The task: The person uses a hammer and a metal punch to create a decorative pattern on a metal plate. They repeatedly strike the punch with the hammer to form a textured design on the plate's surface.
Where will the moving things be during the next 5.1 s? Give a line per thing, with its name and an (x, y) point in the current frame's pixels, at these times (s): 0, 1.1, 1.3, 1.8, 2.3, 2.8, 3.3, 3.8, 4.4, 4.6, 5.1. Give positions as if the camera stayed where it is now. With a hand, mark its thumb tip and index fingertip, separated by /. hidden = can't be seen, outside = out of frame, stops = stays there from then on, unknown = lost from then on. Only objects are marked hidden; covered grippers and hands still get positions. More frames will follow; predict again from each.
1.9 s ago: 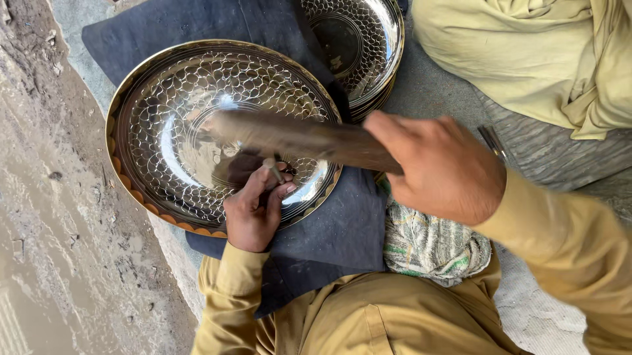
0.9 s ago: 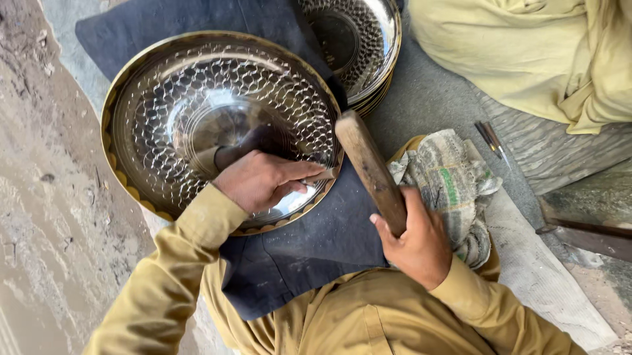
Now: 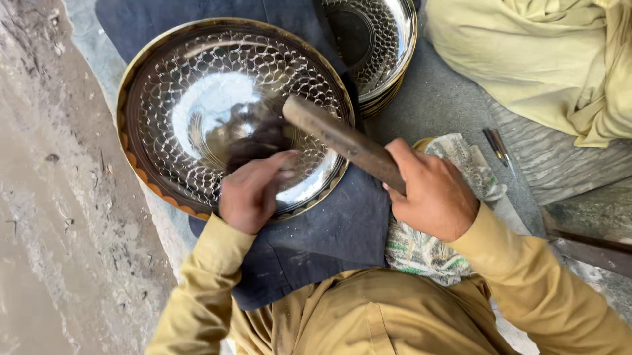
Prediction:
wooden mallet stick: (355, 148) (327, 139) (354, 141) (367, 178) (379, 144) (343, 144) (280, 147) (358, 154) (372, 168) (373, 143) (315, 127)
small metal punch: (289, 168) (277, 158) (269, 169) (302, 163) (292, 155) hidden hidden hidden (291, 155) (289, 151) (264, 157)
large patterned metal plate: (235, 120) (232, 142) (229, 143) (228, 136) (230, 136) (229, 130) stops
left hand: (276, 176)/(281, 151) (286, 167)/(276, 144) (281, 173)/(272, 156) (296, 176)/(306, 152) (291, 172)/(293, 143) (270, 169)/(256, 155) (266, 179)/(247, 173) (277, 171)/(275, 154) (292, 171)/(297, 146) (283, 168)/(288, 143) (273, 169)/(269, 152)
right hand: (383, 186)/(389, 157) (397, 149)/(377, 125) (399, 149)/(372, 122) (396, 207)/(396, 178) (394, 192)/(405, 159) (378, 153)/(362, 125) (269, 156)/(273, 138) (397, 156)/(372, 129) (381, 206)/(393, 180) (394, 185)/(406, 157) (383, 158)/(369, 128)

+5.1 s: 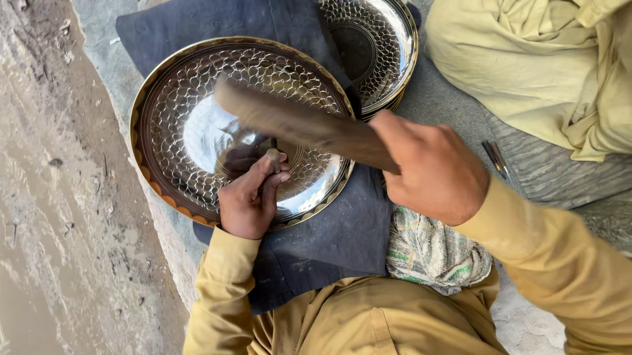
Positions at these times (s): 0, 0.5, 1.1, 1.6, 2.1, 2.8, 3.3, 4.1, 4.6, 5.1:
wooden mallet stick: (326, 133) (356, 133) (346, 140) (367, 160) (375, 144) (272, 146) (358, 149) (370, 164) (327, 166) (238, 174)
small metal punch: (274, 161) hidden hidden (292, 168) (286, 160) (234, 185) (247, 180) (269, 173) (261, 179) (221, 203)
left hand: (281, 173)/(278, 156) (274, 174)/(260, 166) (269, 181)/(257, 175) (284, 179)/(291, 162) (283, 176)/(287, 149) (263, 183)/(240, 173) (267, 182)/(256, 173) (276, 184)/(281, 156) (271, 182)/(266, 165) (256, 194)/(230, 188)
right hand: (390, 165)/(378, 135) (321, 125)/(315, 110) (335, 136)/(323, 115) (404, 204)/(404, 177) (397, 187)/(408, 159) (301, 142)/(297, 129) (343, 144)/(325, 118) (384, 209)/(395, 185) (383, 178)/(369, 155) (256, 176)/(266, 158)

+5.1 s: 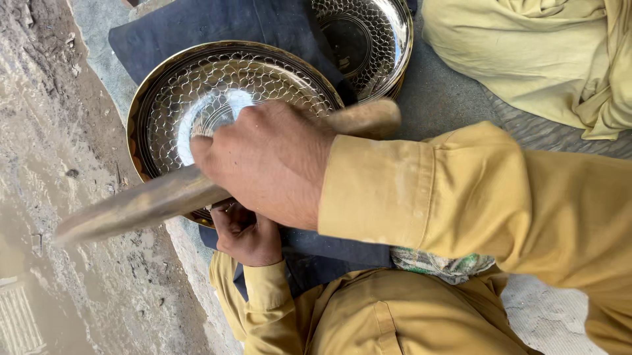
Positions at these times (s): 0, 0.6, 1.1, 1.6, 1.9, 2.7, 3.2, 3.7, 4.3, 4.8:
wooden mallet stick: (232, 176) (306, 149) (344, 177) (362, 172) (346, 131) (261, 163) (313, 140) (313, 153) (351, 197) (321, 142)
small metal punch: (223, 205) (253, 173) (274, 183) (252, 172) (261, 172) (223, 199) (236, 190) (249, 182) (301, 184) (238, 194)
left hand: (257, 194)/(231, 190) (270, 185)/(262, 171) (278, 190)/(278, 170) (273, 186)/(268, 159) (269, 186)/(263, 161) (254, 191)/(233, 193) (256, 192)/(229, 189) (272, 189)/(260, 177) (289, 199)/(301, 177) (262, 200)/(240, 187)
right hand: (250, 177)/(259, 158) (374, 170)/(352, 138) (390, 191)/(386, 168) (374, 211)/(386, 185) (387, 177)/(382, 145) (259, 162)/(257, 145) (265, 164)/(267, 139) (369, 159)/(342, 131) (373, 224)/(380, 207) (363, 178)/(362, 145)

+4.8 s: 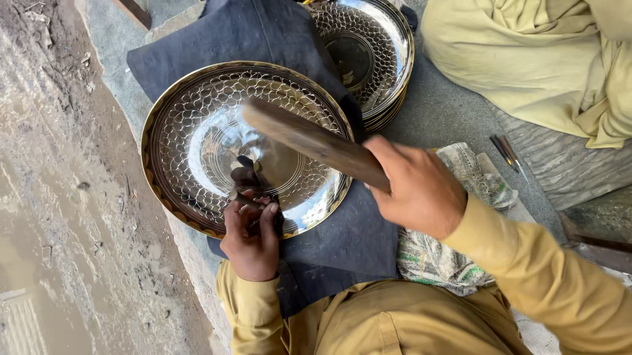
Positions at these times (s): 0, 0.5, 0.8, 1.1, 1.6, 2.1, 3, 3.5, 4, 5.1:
wooden mallet stick: (328, 150) (313, 160) (325, 144) (346, 145) (362, 187) (369, 196) (320, 145) (288, 143) (336, 145) (369, 169)
small metal punch: (247, 201) (245, 204) (254, 196) (255, 199) (294, 184) (313, 191) (250, 201) (247, 201) (274, 184) (297, 186)
left hand: (270, 207)/(249, 195) (265, 204)/(241, 197) (279, 201)/(258, 191) (280, 202)/(259, 191) (295, 202)/(295, 178) (304, 208)/(318, 185) (277, 200)/(256, 200) (274, 201)/(251, 196) (288, 201)/(276, 175) (296, 203)/(297, 175)
right hand: (370, 186)/(369, 153) (303, 158)/(290, 140) (334, 147)/(304, 113) (341, 149)/(327, 130) (406, 214)/(398, 184) (380, 230)/(389, 211) (372, 177)/(363, 148) (283, 170)/(288, 155) (388, 161)/(371, 137) (399, 207)/(401, 181)

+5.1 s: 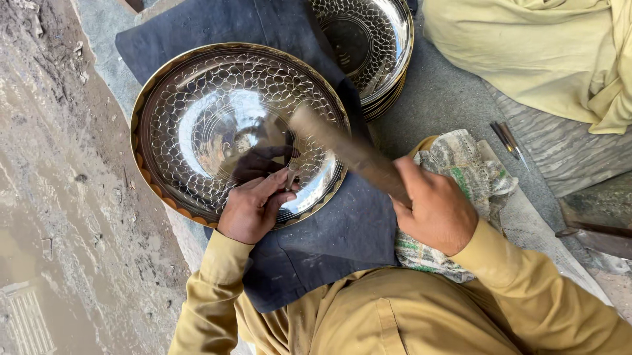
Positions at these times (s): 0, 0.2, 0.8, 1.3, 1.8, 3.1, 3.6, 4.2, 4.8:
wooden mallet stick: (361, 161) (355, 180) (389, 182) (334, 164) (304, 132) (352, 165) (401, 184) (388, 161) (261, 150)
small metal punch: (289, 179) (293, 182) (313, 185) (289, 180) (242, 199) (286, 185) (316, 189) (302, 183) (253, 195)
large patterned metal plate: (240, 136) (240, 138) (234, 141) (237, 138) (230, 139) (240, 152) (252, 161) (248, 153) (241, 145)
left hand: (289, 198)/(288, 168) (292, 197)/(289, 171) (302, 204)/(317, 176) (289, 195)/(286, 171) (268, 194)/(247, 197) (291, 199)/(281, 174) (308, 204)/(315, 178) (297, 198)/(301, 171) (279, 194)/(259, 193)
right hand: (393, 198)/(395, 172) (396, 208)/(388, 180) (397, 220)/(404, 196) (386, 180)/(376, 159) (329, 138)/(295, 105) (402, 178)/(374, 138) (411, 220)/(419, 194) (410, 202)/(406, 177) (335, 150)/(300, 129)

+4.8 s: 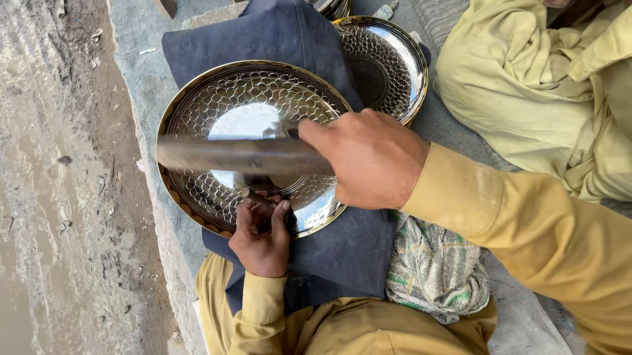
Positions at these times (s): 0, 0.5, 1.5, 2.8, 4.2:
wooden mallet stick: (286, 157) (363, 148) (369, 214) (345, 153) (359, 160)
small metal punch: (260, 199) (260, 204) (315, 197) hidden hidden
left hand: (284, 203)/(266, 198) (284, 202)/(263, 197) (298, 208)/(317, 183) (273, 203)/(247, 200) (277, 200)/(260, 190)
right hand: (354, 170)/(326, 145) (335, 157)/(313, 131) (395, 241)/(399, 216) (281, 169)/(290, 145) (346, 160)/(330, 144)

